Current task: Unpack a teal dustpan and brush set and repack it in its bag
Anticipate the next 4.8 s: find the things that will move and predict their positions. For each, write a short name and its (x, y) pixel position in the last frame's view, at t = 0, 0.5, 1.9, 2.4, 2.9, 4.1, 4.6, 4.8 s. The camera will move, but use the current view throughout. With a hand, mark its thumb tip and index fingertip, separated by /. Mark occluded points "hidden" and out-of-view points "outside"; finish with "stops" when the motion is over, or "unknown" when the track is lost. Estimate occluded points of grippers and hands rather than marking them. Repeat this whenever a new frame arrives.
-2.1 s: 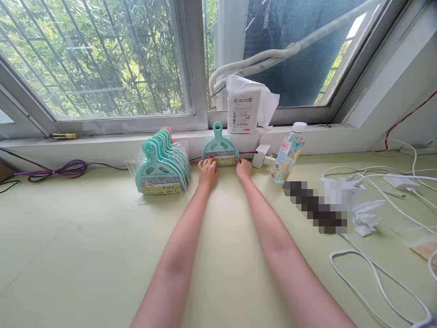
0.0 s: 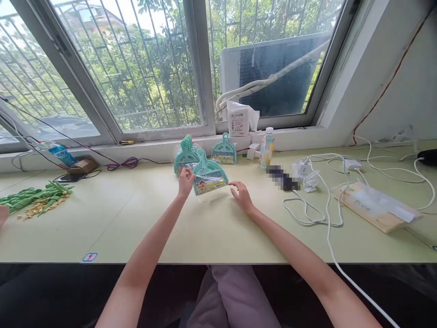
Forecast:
teal dustpan: (208, 172) (223, 177) (223, 179) (231, 186) (236, 185) (216, 191) (251, 204) (251, 206)
small teal hand brush: (208, 174) (224, 177) (224, 182) (231, 190) (238, 188) (259, 199) (253, 203) (253, 206)
clear plastic bag: (208, 175) (223, 179) (173, 187) stops
yellow printed label card: (211, 185) (232, 182) (242, 185) (308, 190) stops
left hand: (196, 174)/(192, 173) (216, 184)/(215, 179) (216, 182)/(213, 175) (221, 182)/(222, 177) (234, 189)/(232, 177) (202, 185)/(201, 188) (237, 199)/(238, 196) (229, 197)/(234, 192)
right hand: (233, 188)/(228, 185) (237, 181)/(239, 180) (243, 187)/(242, 188) (239, 179)/(241, 185) (238, 180)/(240, 179) (253, 191)/(257, 190) (242, 195)/(244, 193) (241, 197)/(244, 195)

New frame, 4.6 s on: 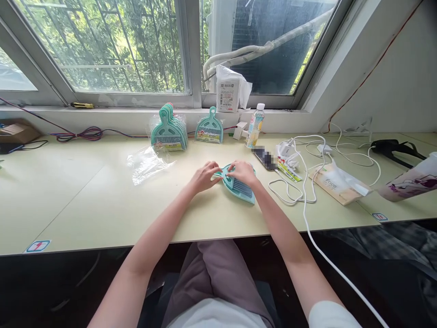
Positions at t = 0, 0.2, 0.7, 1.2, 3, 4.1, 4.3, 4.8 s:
teal dustpan: (236, 183) (235, 185) (235, 185) (234, 186) (205, 159) (210, 157) (214, 156) (211, 162)
small teal hand brush: (237, 182) (237, 185) (237, 186) (235, 186) (207, 161) (211, 156) (215, 155) (211, 161)
clear plastic bag: (147, 165) (147, 165) (147, 165) (147, 165) (147, 165) (147, 165) (147, 165) (174, 152)
yellow printed label card: (288, 170) (288, 170) (288, 170) (288, 170) (263, 136) (219, 164) stops
left hand: (223, 178)/(223, 175) (213, 177)/(219, 171) (212, 176)/(219, 171) (210, 175)/(215, 177) (200, 161)/(200, 159) (209, 167)/(207, 157) (196, 155)/(189, 147) (180, 167)/(187, 160)
right hand: (227, 175)/(229, 173) (226, 176)/(228, 174) (227, 178)/(228, 177) (225, 179)/(228, 178) (261, 148)/(259, 141) (217, 164)/(217, 162) (221, 164)/(223, 161) (220, 168)/(221, 163)

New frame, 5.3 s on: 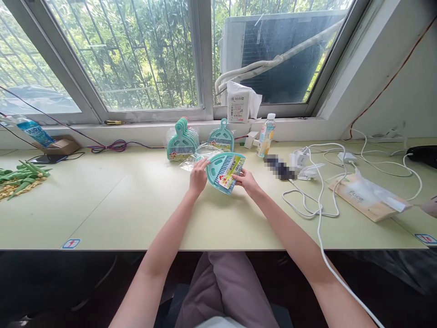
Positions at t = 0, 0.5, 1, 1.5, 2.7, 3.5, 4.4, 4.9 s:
teal dustpan: (223, 169) (222, 166) (228, 166) (229, 165) (227, 158) (230, 159) stops
small teal hand brush: (224, 169) (223, 165) (229, 164) (228, 163) (227, 157) (232, 158) stops
clear plastic bag: (200, 158) (208, 148) (191, 153) (209, 157) (216, 148) (226, 151) stops
yellow printed label card: (231, 173) (231, 169) (236, 168) (235, 168) (234, 166) (239, 168) stops
left hand: (202, 170)/(212, 161) (205, 160)/(203, 156) (190, 161)/(191, 155) (217, 169)/(220, 165) (215, 165)/(215, 161) (221, 166)/(219, 159) (224, 168)/(222, 161) (231, 172)/(226, 164)
right hand: (230, 175)/(232, 170) (230, 172)/(232, 168) (234, 170)/(237, 167) (233, 171)/(237, 168) (235, 168)/(238, 161) (237, 168)/(239, 165) (239, 166)/(243, 163) (239, 165)/(244, 164)

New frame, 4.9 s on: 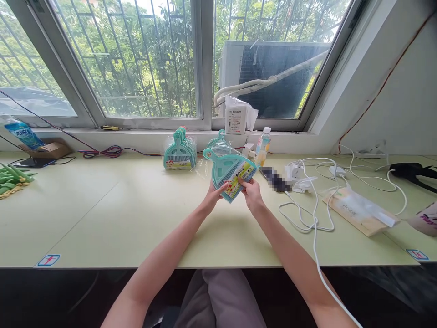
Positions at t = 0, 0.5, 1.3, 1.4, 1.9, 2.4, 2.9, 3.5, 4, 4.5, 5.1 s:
teal dustpan: (230, 171) (232, 170) (231, 168) (231, 168) (225, 167) (227, 167) (227, 168) (229, 167) (229, 166) (224, 168) (216, 174)
small teal hand brush: (231, 170) (233, 169) (232, 169) (232, 169) (226, 167) (228, 167) (228, 168) (230, 167) (229, 166) (225, 169) (217, 174)
clear plastic bag: (225, 166) (229, 165) (229, 164) (229, 165) (224, 167) (226, 168) (226, 170) (229, 171) (228, 171) (225, 172) (215, 175)
yellow printed label card: (239, 181) (240, 181) (235, 181) (235, 180) (230, 178) (232, 176) (231, 176) (233, 176) (232, 177) (227, 179) (219, 182)
left hand: (229, 184)/(223, 175) (232, 185)/(229, 178) (229, 188)/(227, 177) (228, 188)/(226, 178) (223, 184)/(223, 176) (224, 185)/(225, 177) (226, 186)/(227, 177) (223, 180)/(222, 173) (222, 180)/(220, 173) (219, 181)/(217, 175) (209, 182)/(212, 179)
right hand: (237, 177)/(241, 176) (239, 178)/(242, 176) (247, 172)/(244, 174) (249, 170)/(244, 173) (236, 176)/(237, 172) (236, 177)/(238, 171) (234, 180)/(238, 172) (234, 179)/(238, 172) (235, 178)/(237, 173) (236, 179)/(238, 177) (238, 185)/(238, 175)

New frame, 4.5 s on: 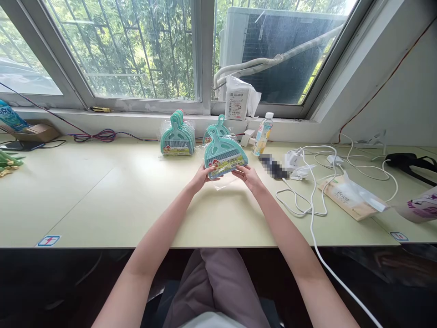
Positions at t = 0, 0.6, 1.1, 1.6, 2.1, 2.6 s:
teal dustpan: (223, 154) (214, 160) (222, 165) (228, 160) (224, 154) (224, 153)
small teal hand brush: (224, 155) (215, 160) (223, 165) (228, 159) (224, 155) (224, 155)
clear plastic bag: (223, 159) (213, 162) (221, 167) (227, 162) (224, 156) (224, 155)
yellow printed label card: (226, 165) (217, 168) (225, 174) (227, 166) stops
left hand: (217, 167)/(216, 161) (208, 169)/(210, 165) (218, 178)/(220, 175) (223, 173)/(217, 157) (212, 163)/(216, 163) (212, 165)/(204, 155)

